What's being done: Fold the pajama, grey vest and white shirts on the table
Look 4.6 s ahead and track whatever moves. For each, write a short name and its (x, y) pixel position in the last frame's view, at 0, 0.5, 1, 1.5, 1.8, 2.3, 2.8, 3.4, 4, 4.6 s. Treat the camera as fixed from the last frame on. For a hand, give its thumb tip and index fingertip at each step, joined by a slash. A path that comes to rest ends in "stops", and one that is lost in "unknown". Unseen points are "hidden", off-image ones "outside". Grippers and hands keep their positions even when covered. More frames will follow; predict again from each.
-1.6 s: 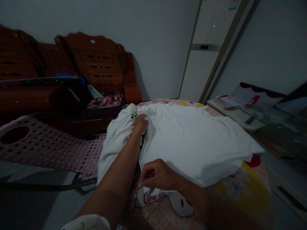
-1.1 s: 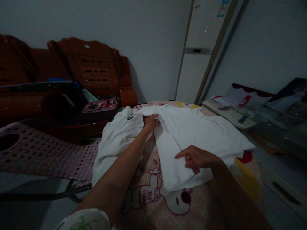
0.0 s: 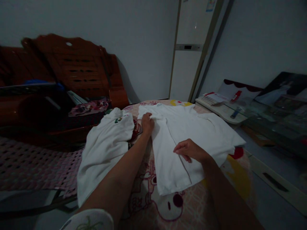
left hand: (150, 121)/(152, 115) (144, 114)/(146, 113) (153, 111)/(152, 102) (149, 117)/(149, 114) (149, 116)/(151, 115) (172, 133)/(169, 124) (181, 155)/(177, 141) (172, 143)/(172, 135) (182, 141)/(180, 132) (182, 141)/(181, 133)
right hand: (175, 153)/(174, 155) (173, 150)/(173, 153) (174, 152)/(173, 153) (175, 156)/(173, 152) (175, 158)/(170, 148) (182, 165)/(172, 149) (182, 146)/(180, 146) (183, 143)/(182, 144) (204, 134)/(201, 133) (225, 143)/(223, 144)

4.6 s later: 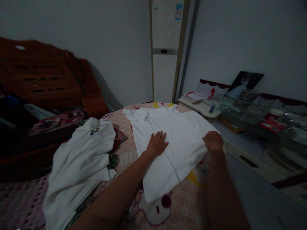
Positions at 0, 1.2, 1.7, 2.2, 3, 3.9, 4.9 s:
white T-shirt: (172, 137) (162, 141) (160, 139) (160, 139) (161, 140) (159, 138) (158, 139)
left hand: (167, 142)/(166, 134) (172, 144)/(174, 139) (169, 144)/(172, 145) (166, 139)/(169, 137) (166, 140)/(170, 139) (163, 137)/(166, 137) (160, 133)/(163, 134)
right hand: (204, 137)/(204, 138) (175, 132)/(175, 134) (174, 119)/(174, 121) (173, 107)/(172, 108) (168, 120)/(166, 120) (163, 112)/(161, 112) (157, 120)/(158, 120)

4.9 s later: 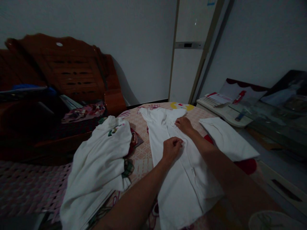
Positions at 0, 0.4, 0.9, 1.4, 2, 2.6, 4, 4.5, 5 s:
left hand: (180, 142)/(183, 143) (176, 139)/(178, 141) (178, 142)/(181, 141) (178, 142)/(182, 141) (177, 144)/(182, 142) (187, 152)/(189, 147) (187, 155)/(188, 146) stops
right hand: (176, 124)/(176, 124) (172, 122)/(173, 125) (197, 157)/(196, 158) (209, 192)/(199, 188) (204, 193)/(193, 188) (223, 175)/(222, 180) (202, 188)/(203, 190) (200, 190)/(201, 191) (211, 178)/(214, 185)

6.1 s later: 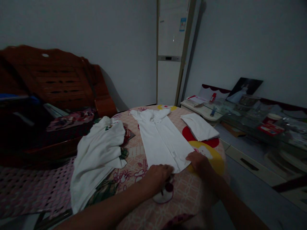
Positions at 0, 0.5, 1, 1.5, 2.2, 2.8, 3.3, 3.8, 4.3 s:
white T-shirt: (162, 139) (157, 130) (157, 128) (159, 143) (165, 152) stops
left hand: (165, 179)/(173, 172) (153, 135)/(156, 129) (154, 149)/(158, 147) (151, 170)/(157, 169) (151, 130)/(153, 129) (151, 130)/(153, 129) (151, 130)/(153, 129) (153, 127)/(154, 129) (154, 130)/(154, 128)
right hand: (191, 160)/(185, 161) (176, 130)/(170, 128) (177, 143)/(174, 144) (180, 164)/(177, 167) (175, 118)/(173, 116) (174, 118)/(173, 118) (174, 118)/(173, 120) (173, 119)/(172, 121) (173, 118)/(174, 119)

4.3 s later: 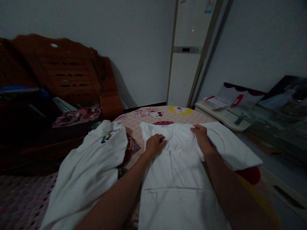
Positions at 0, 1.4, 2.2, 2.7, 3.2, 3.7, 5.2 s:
left hand: (165, 141)/(165, 138) (155, 132)/(158, 129) (145, 134)/(150, 125) (143, 136)/(148, 129) (150, 136)/(151, 130) (143, 135)/(147, 129) (145, 136)/(148, 133)
right hand: (190, 127)/(191, 128) (173, 136)/(170, 133) (173, 136)/(170, 134) (172, 138)/(170, 132) (173, 140)/(172, 135) (173, 131)/(169, 127) (176, 133)/(175, 131)

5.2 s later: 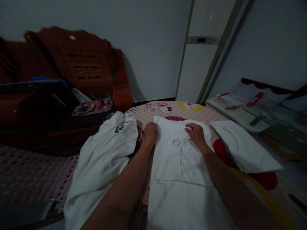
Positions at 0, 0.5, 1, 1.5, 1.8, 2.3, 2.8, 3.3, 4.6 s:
left hand: (154, 129)/(157, 126) (170, 134)/(172, 128) (171, 134)/(172, 128) (170, 134)/(172, 128) (171, 134)/(172, 128) (175, 133)/(178, 133) (174, 137)/(174, 138) (176, 136)/(177, 137) (181, 149)/(185, 140)
right hand: (186, 128)/(185, 127) (186, 134)/(188, 136) (194, 147)/(196, 148) (191, 135)/(191, 134) (196, 134)/(194, 134) (184, 147)/(183, 150) (182, 144)/(177, 140) (187, 144)/(184, 145) (191, 133)/(191, 133)

